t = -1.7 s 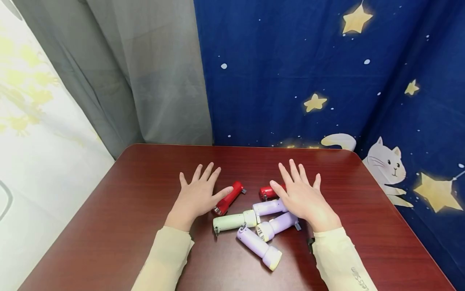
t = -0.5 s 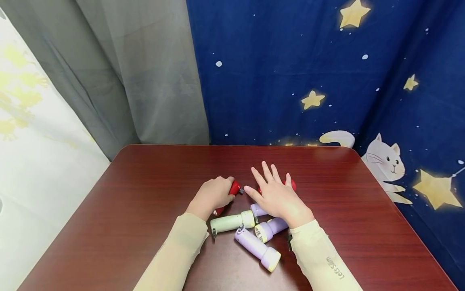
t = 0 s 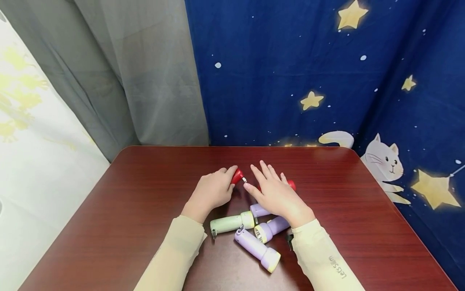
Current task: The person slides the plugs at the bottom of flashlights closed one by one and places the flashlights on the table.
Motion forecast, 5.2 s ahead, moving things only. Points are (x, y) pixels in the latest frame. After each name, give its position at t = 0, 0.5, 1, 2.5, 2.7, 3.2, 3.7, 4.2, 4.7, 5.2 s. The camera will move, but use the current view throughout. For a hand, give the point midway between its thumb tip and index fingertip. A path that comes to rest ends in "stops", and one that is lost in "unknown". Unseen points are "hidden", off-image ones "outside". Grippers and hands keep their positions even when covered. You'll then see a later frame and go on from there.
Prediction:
red flashlight: (232, 183) (239, 170) (246, 166) (247, 171) stops
left hand: (231, 176) (238, 166) (239, 164) (245, 170) stops
right hand: (244, 175) (245, 175) (240, 170) (246, 162) (246, 163) (244, 164) stops

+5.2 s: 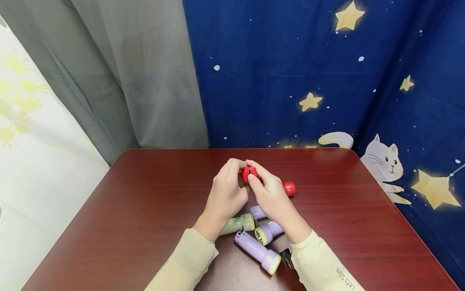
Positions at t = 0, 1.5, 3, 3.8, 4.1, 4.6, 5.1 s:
red flashlight: (248, 175) (242, 174) (252, 183) (245, 186) (219, 174) (195, 152) (186, 155)
left hand: (242, 173) (237, 173) (250, 174) (243, 179) (218, 162) (190, 143) (180, 146)
right hand: (244, 168) (238, 169) (249, 169) (243, 178) (236, 193) (232, 236) (235, 242)

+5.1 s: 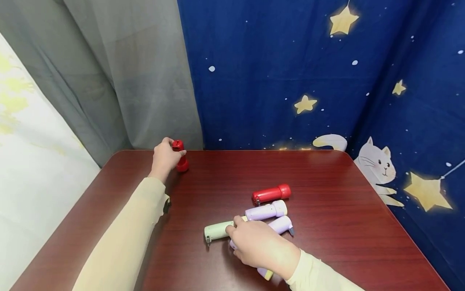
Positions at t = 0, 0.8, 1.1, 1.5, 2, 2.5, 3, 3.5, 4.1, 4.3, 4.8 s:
purple flashlight: (252, 257) (249, 264) (248, 266) (244, 268) (238, 227) (246, 195) (246, 189) (242, 180) (240, 178) (242, 177) (243, 182)
left hand: (174, 148) (170, 153) (170, 153) (171, 149) (213, 165) (245, 196) (244, 185) (241, 184) (237, 180) stops
right hand: (230, 246) (229, 262) (227, 263) (219, 263) (219, 215) (240, 186) (244, 175) (243, 173) (238, 178) (240, 177) (243, 176)

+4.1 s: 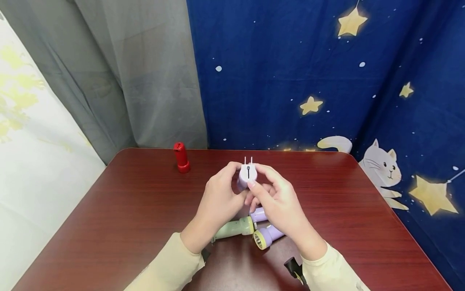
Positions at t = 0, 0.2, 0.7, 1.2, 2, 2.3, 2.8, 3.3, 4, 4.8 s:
purple flashlight: (246, 177) (249, 177) (249, 181) (251, 183) (251, 183) (250, 184) (246, 184) (244, 182) (242, 182) (254, 190)
left hand: (243, 180) (242, 179) (245, 180) (241, 180) (242, 182) (240, 182) (236, 180) (235, 179) (236, 181) (252, 186)
right hand: (244, 177) (246, 177) (250, 176) (249, 178) (248, 183) (246, 185) (243, 188) (240, 190) (245, 180) (257, 175)

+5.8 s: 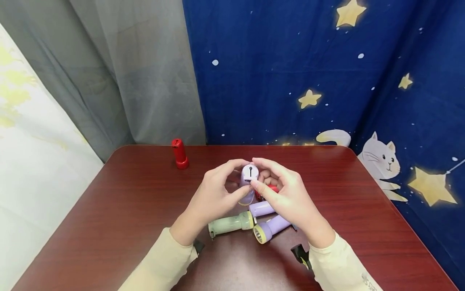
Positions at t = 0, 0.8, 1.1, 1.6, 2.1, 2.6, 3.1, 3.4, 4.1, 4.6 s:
purple flashlight: (248, 184) (210, 154) stops
left hand: (247, 177) (207, 143) (208, 145) (208, 144) (208, 144) (206, 144) (206, 146) (221, 163) (238, 205) (225, 233)
right hand: (248, 174) (249, 182) (250, 182) (250, 187) (250, 189) (249, 191) stops

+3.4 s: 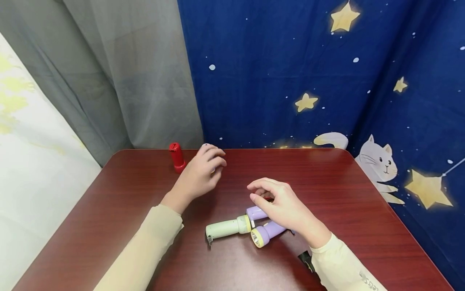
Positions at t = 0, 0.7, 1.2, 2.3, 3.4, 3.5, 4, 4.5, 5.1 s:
pale green flashlight: (228, 228) (228, 228) (229, 228) (234, 187) (248, 182) stops
left hand: (218, 166) (234, 208) (222, 235) (231, 188) (243, 182) (246, 184) (249, 189) stops
right hand: (244, 195) (246, 195) (245, 197) (246, 190) (242, 189) (241, 189) (242, 190) (251, 176) (247, 175)

